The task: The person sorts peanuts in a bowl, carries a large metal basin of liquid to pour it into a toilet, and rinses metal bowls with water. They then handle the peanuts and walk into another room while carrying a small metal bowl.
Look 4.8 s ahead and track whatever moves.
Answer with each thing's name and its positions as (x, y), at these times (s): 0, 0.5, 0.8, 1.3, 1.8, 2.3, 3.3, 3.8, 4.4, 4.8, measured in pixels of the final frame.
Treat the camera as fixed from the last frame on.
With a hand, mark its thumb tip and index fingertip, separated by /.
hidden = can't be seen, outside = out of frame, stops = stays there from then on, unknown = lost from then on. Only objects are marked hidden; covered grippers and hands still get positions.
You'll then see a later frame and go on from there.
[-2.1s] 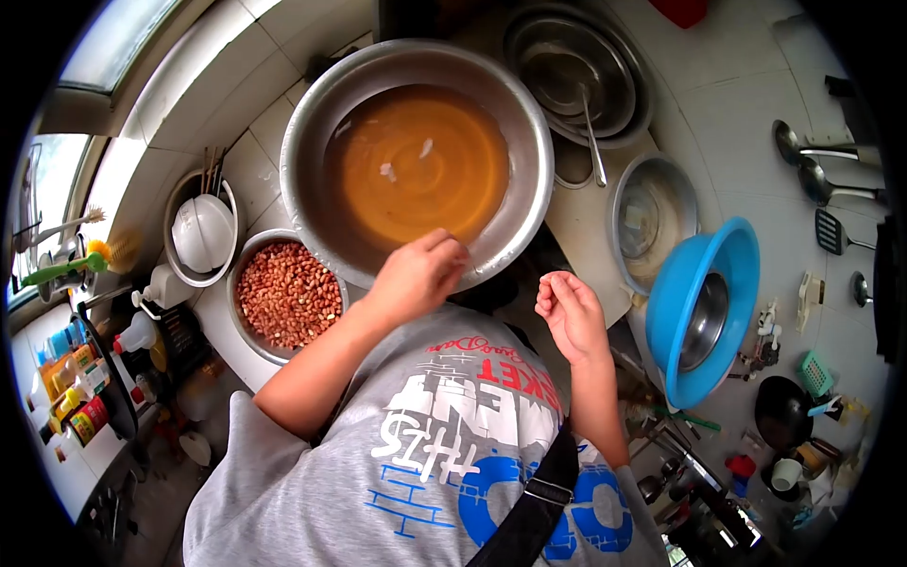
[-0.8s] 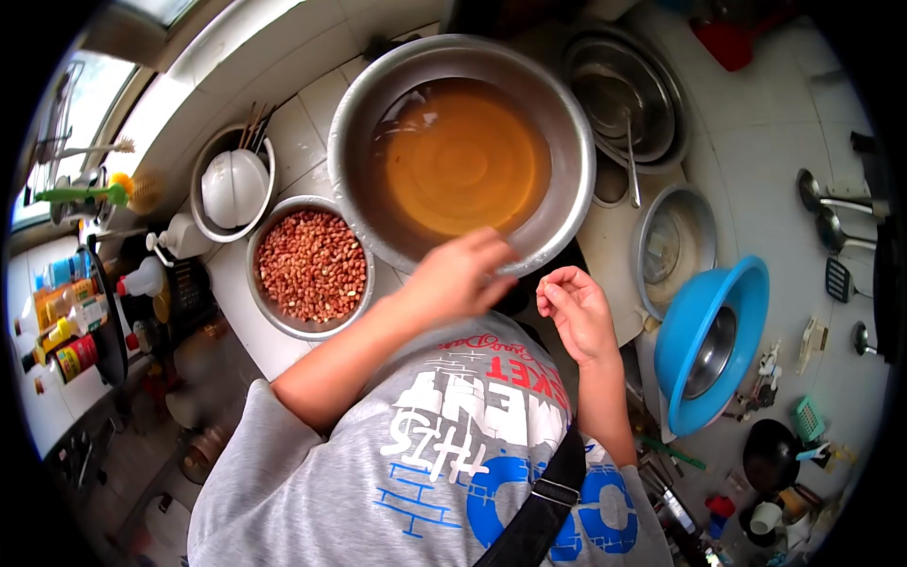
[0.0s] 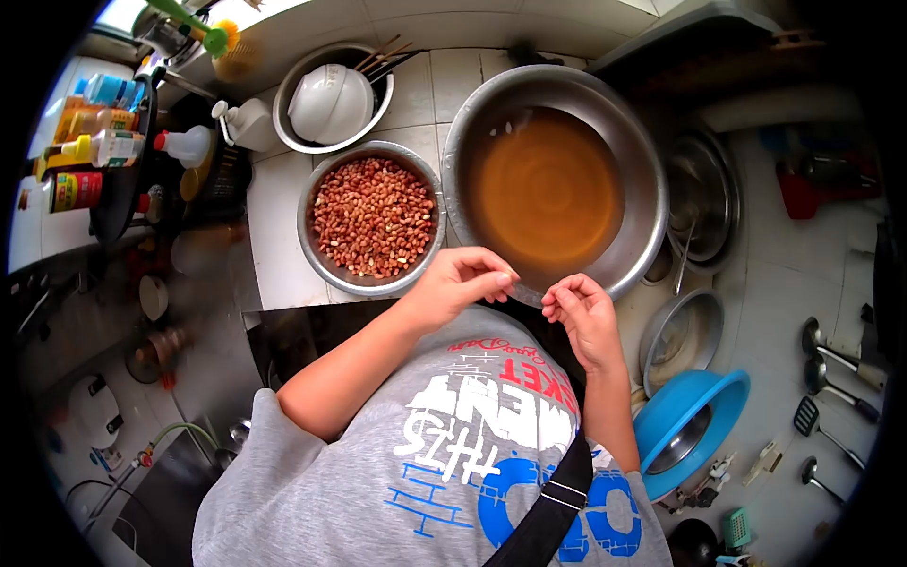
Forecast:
left hand: (503, 279)/(510, 279) (453, 250)/(455, 254) (458, 227)/(458, 229) (445, 220)/(445, 224) (417, 227)/(418, 231) (386, 240)/(387, 243) (411, 238)/(412, 241) (414, 233)/(416, 237) (490, 233)/(488, 235) (545, 256)/(539, 258)
right hand: (561, 289)/(555, 289) (557, 274)/(552, 277) (587, 249)/(584, 250) (588, 228)/(593, 215) (557, 208)/(561, 203) (499, 166)/(505, 150) (556, 188)/(554, 184) (566, 185)/(560, 175) (625, 262)/(627, 247) (657, 330)/(663, 319)

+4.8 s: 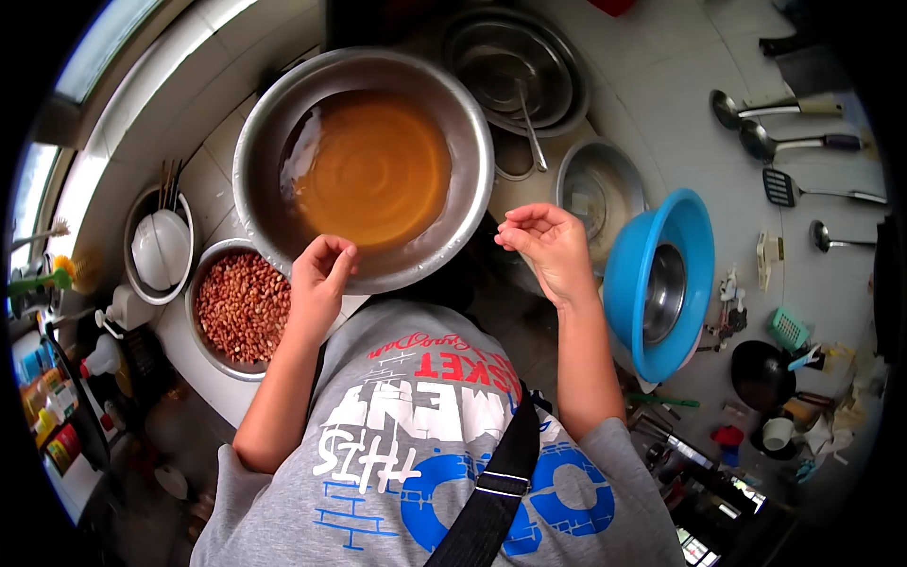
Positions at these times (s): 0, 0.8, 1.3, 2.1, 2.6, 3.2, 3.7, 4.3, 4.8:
left hand: (354, 248)/(353, 253) (383, 245)/(380, 252) (373, 250)/(371, 254) (374, 246)/(371, 252) (372, 249)/(369, 254) (374, 248)/(371, 252) (373, 247)/(371, 253) stops
right hand: (507, 232)/(510, 215) (524, 263)/(517, 254) (513, 262)/(511, 254) (509, 268)/(505, 259) (507, 267)/(507, 259) (503, 270)/(502, 261) (508, 258)/(502, 259) (542, 255)/(527, 253) (512, 262)/(514, 252)

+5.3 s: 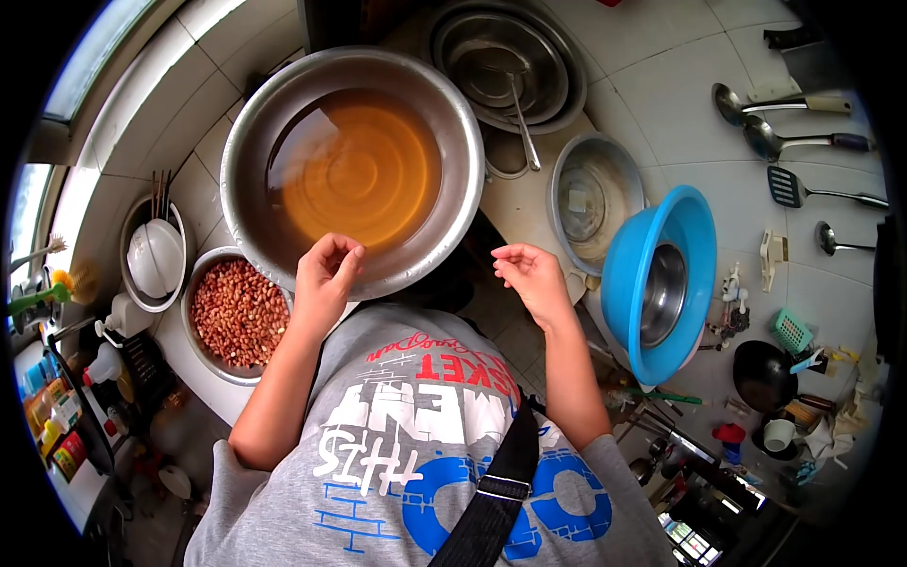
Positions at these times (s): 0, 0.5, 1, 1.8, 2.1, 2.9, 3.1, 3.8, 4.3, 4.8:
left hand: (361, 248)/(359, 254) (361, 248)/(359, 254) (361, 250)/(359, 256) (361, 252)/(359, 258) (361, 251)/(359, 258) (359, 249)/(357, 255) (360, 249)/(358, 255) (361, 251)/(360, 255) (340, 257)/(339, 263) (287, 286)/(289, 288)
right hand: (497, 264)/(496, 256) (501, 267)/(496, 255) (511, 263)/(510, 253) (515, 262)/(512, 263) (520, 262)/(514, 265) (509, 273)/(509, 269) (510, 271)/(502, 267) (508, 270)/(504, 262) (452, 240)/(453, 222) (404, 222)/(408, 226)

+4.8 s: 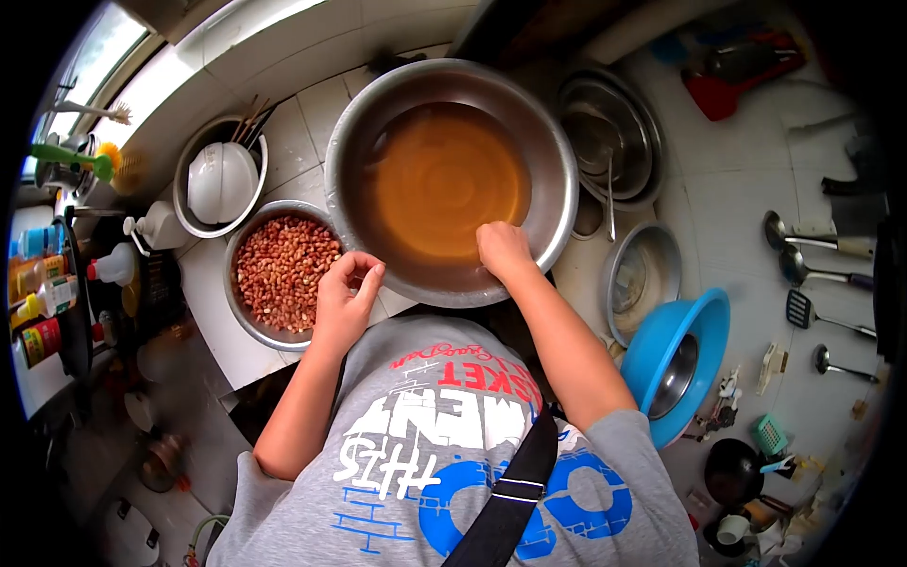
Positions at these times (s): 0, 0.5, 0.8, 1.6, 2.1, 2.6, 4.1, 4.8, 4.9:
large metal basin: (452, 183) (452, 183) (450, 185) (456, 198) (481, 222) (491, 246) (559, 451) (579, 490) (588, 492)
left hand: (379, 268)/(378, 269) (385, 247)/(382, 246) (344, 184)/(339, 185) (334, 162)/(326, 186) (339, 175)/(341, 201) (344, 178)/(354, 202) (539, 455)/(524, 441) (635, 477)/(614, 473) (645, 477)/(627, 473)
right hand: (487, 246)/(488, 251) (510, 226)/(516, 204) (557, 219)/(579, 209) (574, 228)/(568, 244) (622, 257)/(612, 267) (636, 305)/(625, 317) (597, 534)/(587, 534) (577, 558)/(570, 556) (583, 559)/(575, 556)

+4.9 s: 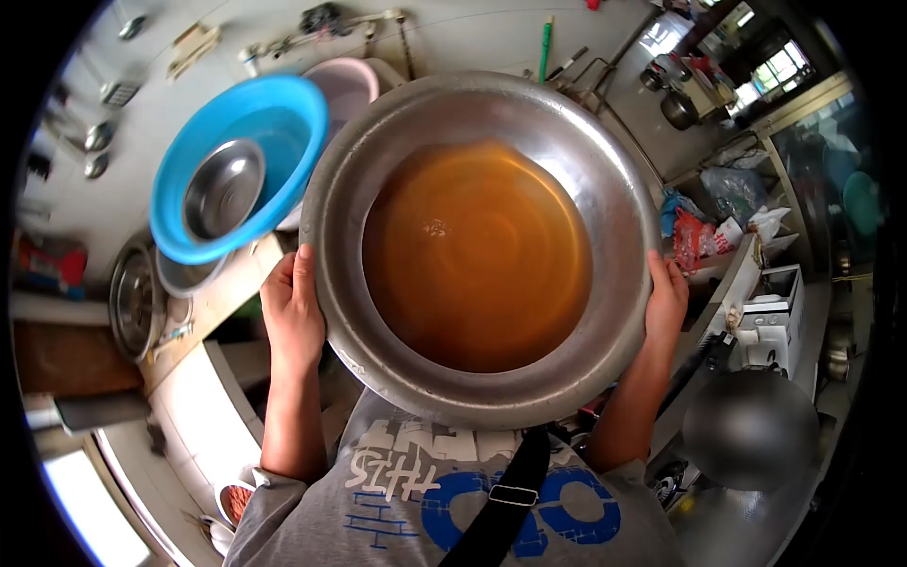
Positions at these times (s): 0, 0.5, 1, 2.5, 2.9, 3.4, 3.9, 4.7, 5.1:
large metal basin: (479, 251) (599, 143) (685, 121) (709, 31) (693, 3) outside outside outside outside
left hand: (302, 245)/(326, 267) (488, 83)/(484, 111) (614, 69)/(608, 85) (683, 12)/(681, 16) outside outside outside outside outside
right hand: (659, 247)/(648, 263) (697, 191)/(686, 202) (736, 160)/(733, 173) (733, 49)/(736, 54) (716, 17)/(716, 21) outside outside outside outside

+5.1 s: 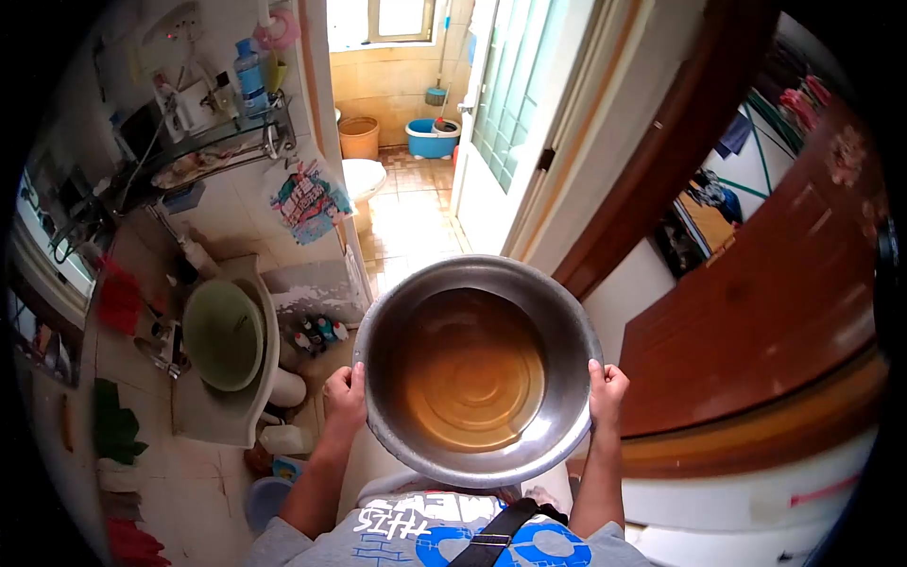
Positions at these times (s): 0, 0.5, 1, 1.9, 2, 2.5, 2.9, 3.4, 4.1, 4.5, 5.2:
large metal basin: (478, 371) (471, 195) (436, 128) (409, 102) (408, 102) (393, 101) (380, 88) (385, 83) (385, 102) (385, 122) (380, 138)
left hand: (359, 363)/(355, 387) (398, 212)/(390, 225) (384, 129)/(380, 138) (369, 103)/(368, 111) (367, 104)/(366, 112) (352, 105)/(353, 112) (338, 90)/(342, 94) (344, 88)/(347, 92) (347, 113)/(347, 120) (353, 145)/(351, 154) (353, 163)/(351, 173)
right hand: (593, 361)/(598, 383) (547, 178)/(553, 190) (509, 124)/(514, 130) (466, 92)/(469, 96) (464, 91)/(467, 95) (448, 86)/(450, 90) (434, 71)/(435, 76) (434, 61)/(434, 70) (430, 83)/(433, 89) (420, 100)/(424, 105) (407, 112)/(413, 116)

